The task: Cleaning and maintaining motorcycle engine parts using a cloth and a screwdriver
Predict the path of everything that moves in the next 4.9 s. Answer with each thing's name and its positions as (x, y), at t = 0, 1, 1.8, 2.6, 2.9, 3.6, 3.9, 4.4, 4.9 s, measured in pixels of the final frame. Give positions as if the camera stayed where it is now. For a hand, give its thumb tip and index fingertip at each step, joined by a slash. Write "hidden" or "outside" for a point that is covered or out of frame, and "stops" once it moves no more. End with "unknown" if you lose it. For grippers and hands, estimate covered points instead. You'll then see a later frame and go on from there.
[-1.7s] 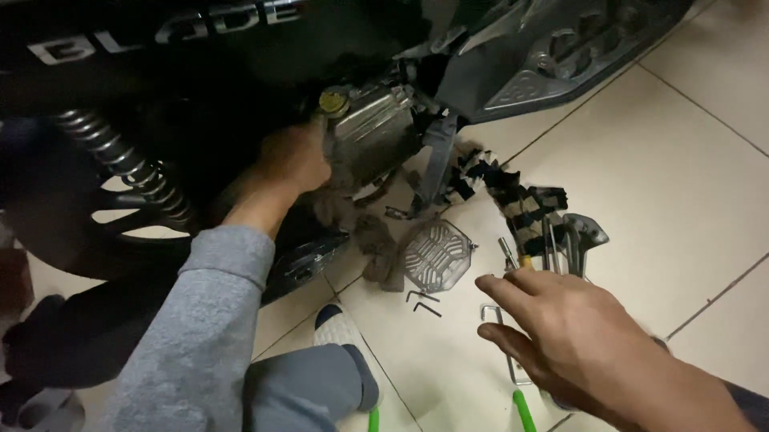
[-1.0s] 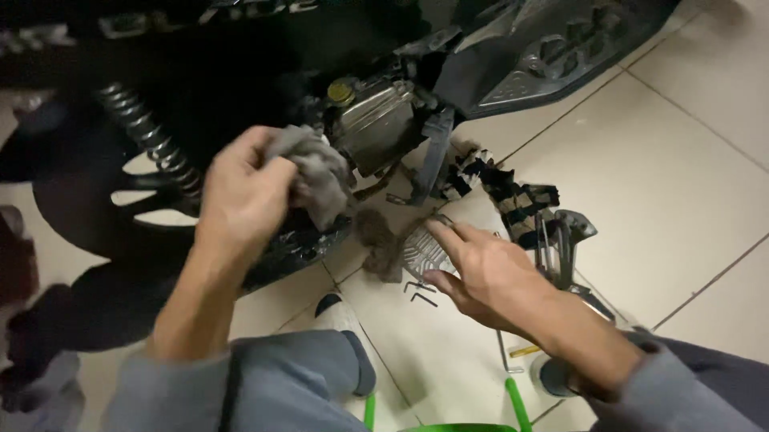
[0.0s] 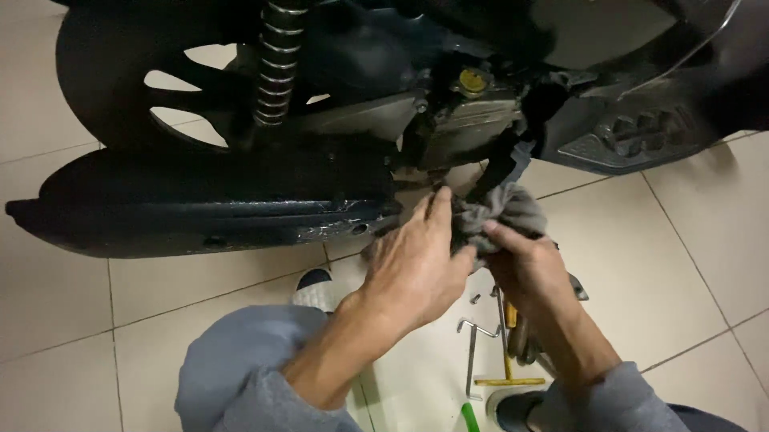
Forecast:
grey cleaning cloth: (495, 221) (416, 108) (397, 138) (394, 171) (429, 154) (395, 134) (402, 154) (414, 325) (430, 296)
left hand: (466, 250)/(442, 190) (457, 202)/(431, 156) (472, 234)/(450, 204) (462, 233)/(440, 203) (467, 238)/(445, 202) (460, 248)/(440, 214) (435, 204)/(409, 183) (444, 274)/(427, 273) (422, 264)/(413, 263)
right hand: (471, 222)/(475, 201) (435, 135)/(431, 98) (399, 142)/(412, 94) (404, 184)/(405, 161) (442, 164)/(458, 133) (408, 129)/(412, 98) (405, 163)/(423, 137) (430, 339)/(422, 310) (448, 338)/(434, 325)

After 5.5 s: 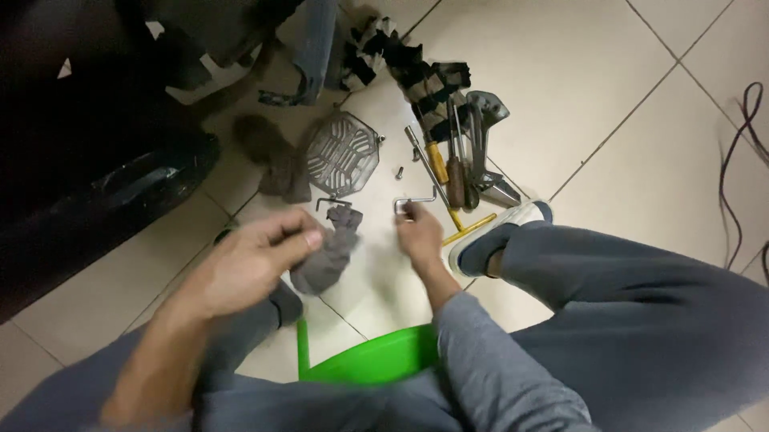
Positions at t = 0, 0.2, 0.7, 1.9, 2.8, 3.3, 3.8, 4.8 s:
grey cleaning cloth: (327, 254) (340, 274) (344, 253) (219, 175) (205, 224) (187, 258) (208, 215) outside
yellow-handled screwdriver: (435, 154) (435, 154) (433, 152) (394, 163) (325, 209) (320, 235) (325, 227) hidden
left hand: (315, 237)/(325, 250) (334, 267)/(341, 285) (338, 243)/(347, 254) (205, 128)/(199, 115) (170, 230)/(129, 173) (197, 220)/(200, 242) (185, 184)/(177, 193) outside
right hand: (396, 219)/(399, 210) (432, 217)/(436, 215) (437, 182)/(436, 170) (407, 192)/(390, 165) (335, 234)/(326, 218) (329, 257)/(322, 236) (335, 253)/(320, 227) (19, 13)/outside

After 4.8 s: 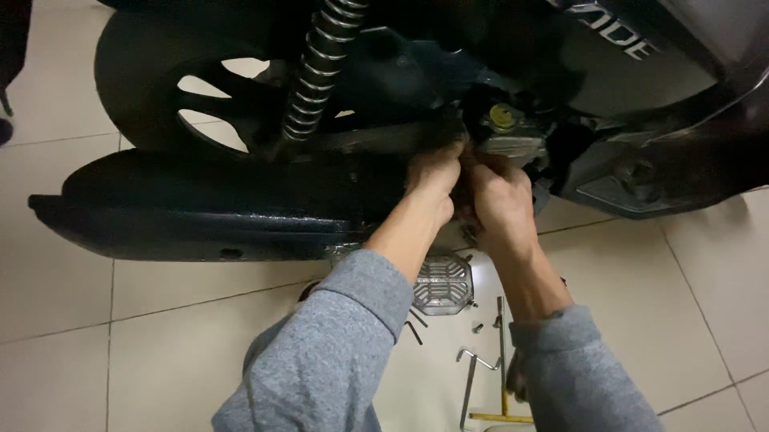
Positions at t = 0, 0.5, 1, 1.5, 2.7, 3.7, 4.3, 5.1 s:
left hand: (475, 131)/(464, 147) (451, 135)/(442, 155) (449, 142)/(443, 160) (470, 151)/(457, 173) (474, 138)/(458, 156) (455, 142)/(443, 161) (456, 141)/(446, 159) (472, 130)/(454, 144)
right hand: (464, 161)/(464, 153) (467, 156)/(464, 144) (468, 167)/(463, 151) (464, 168)/(465, 167) (482, 156)/(490, 173) (467, 195)/(474, 176) (469, 185)/(475, 172) (478, 159)/(473, 165)

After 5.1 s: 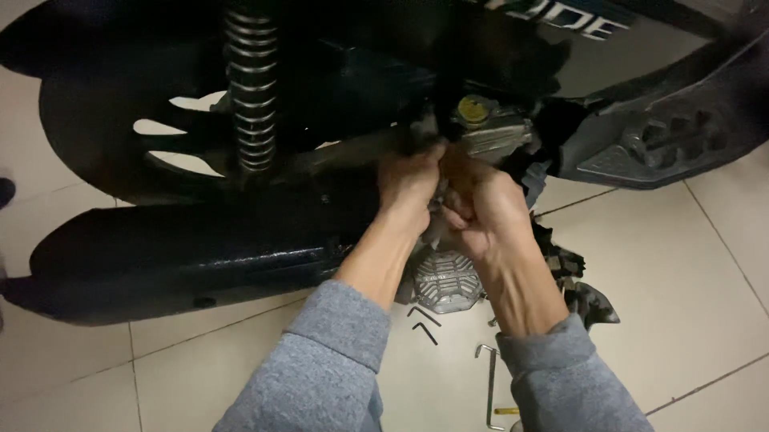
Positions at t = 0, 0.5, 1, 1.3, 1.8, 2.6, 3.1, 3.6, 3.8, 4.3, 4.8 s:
grey cleaning cloth: (423, 132) (423, 128) (421, 124) (419, 128) (428, 140) (423, 120) (457, 199) (425, 205) (429, 193) stops
yellow-handled screwdriver: (457, 168) (445, 155) (442, 156) (442, 166) (439, 188) (525, 252) (581, 292) (580, 351) (578, 363) (577, 365) (569, 358)
left hand: (447, 122)/(434, 137) (440, 136)/(426, 144) (443, 130)/(424, 140) (442, 144)/(422, 154) (436, 152)/(412, 165) (419, 129)/(409, 127) (457, 111)/(452, 110) (438, 103)/(437, 109) (447, 83)/(442, 90) (461, 83)/(448, 96) (489, 81)/(464, 110)
right hand: (454, 158)/(451, 163) (447, 158)/(441, 155) (439, 165)/(441, 157) (442, 174)/(442, 165) (431, 190)/(442, 183) (453, 191)/(456, 165) (568, 313)/(569, 288) (602, 388)/(591, 348) (596, 401)/(587, 358) (598, 396)/(589, 356) (585, 396)/(583, 357)

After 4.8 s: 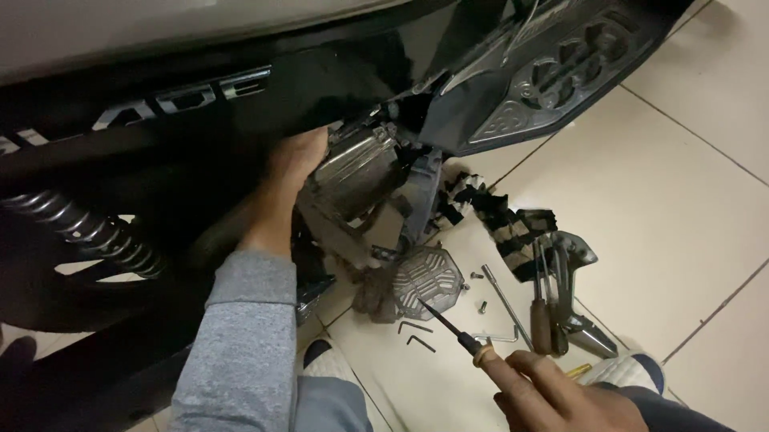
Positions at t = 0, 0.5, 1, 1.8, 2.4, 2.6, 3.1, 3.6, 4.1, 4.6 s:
grey cleaning cloth: (329, 226) (328, 223) (336, 231) (337, 222) (334, 215) (334, 212) (328, 196) (321, 187) (318, 194) (314, 186)
yellow-handled screwdriver: (482, 354) (480, 355) (479, 349) (466, 351) (464, 352) (466, 349) (463, 355) (457, 349) (456, 347) (454, 359)
left hand: (326, 111)/(328, 141) (340, 119)/(339, 120) (348, 118)/(337, 136) (283, 132)/(288, 145) (300, 160)/(288, 140) (301, 166)/(299, 151) (320, 192)/(305, 176) (331, 200)/(293, 169) (318, 209)/(292, 174) (313, 198)/(296, 172)
right hand: (511, 387)/(489, 350) (508, 394)/(488, 350) (503, 388)/(484, 348) (494, 385)/(471, 352) (485, 408)/(465, 349) (502, 401)/(469, 349) (488, 402)/(462, 360) (482, 397)/(458, 352) (478, 392)/(457, 347) (477, 399)/(454, 356)

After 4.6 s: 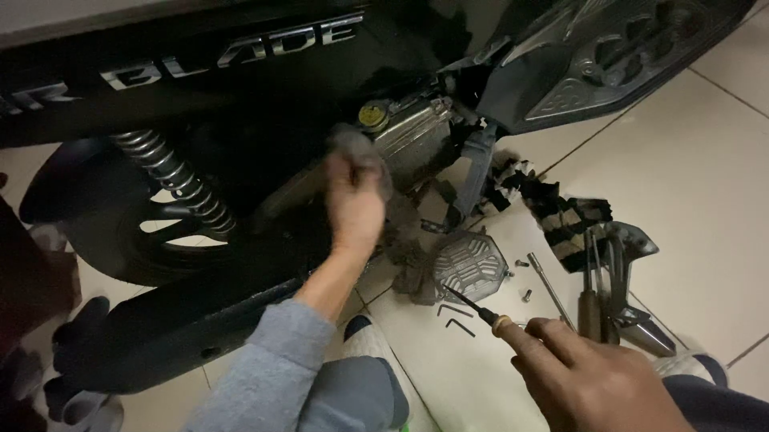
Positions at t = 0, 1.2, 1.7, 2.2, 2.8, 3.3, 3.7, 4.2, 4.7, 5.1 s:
grey cleaning cloth: (365, 158) (431, 110) (428, 110) (420, 122) (423, 118) (420, 119) (427, 129) (431, 136) (438, 143) (446, 128)
yellow-handled screwdriver: (500, 324) (507, 327) (511, 328) (545, 194) (476, 164) (487, 161) (465, 166) (464, 164) (462, 165) (467, 162)
left hand: (364, 170)/(349, 145) (436, 146)/(442, 106) (425, 156)/(439, 111) (412, 204)/(433, 138) (421, 169)/(435, 141) (420, 167)/(426, 143) (422, 157)/(432, 130) (425, 173)/(432, 151) (432, 139)/(423, 147) (465, 128)/(470, 131)
right hand: (523, 364)/(500, 320) (529, 359)/(509, 328) (503, 379)/(510, 326) (547, 196)/(539, 191) (474, 166)/(479, 161) (484, 161)/(489, 155) (462, 169)/(464, 164) (464, 170)/(466, 163) (463, 168)/(462, 164) (464, 167)/(468, 159)

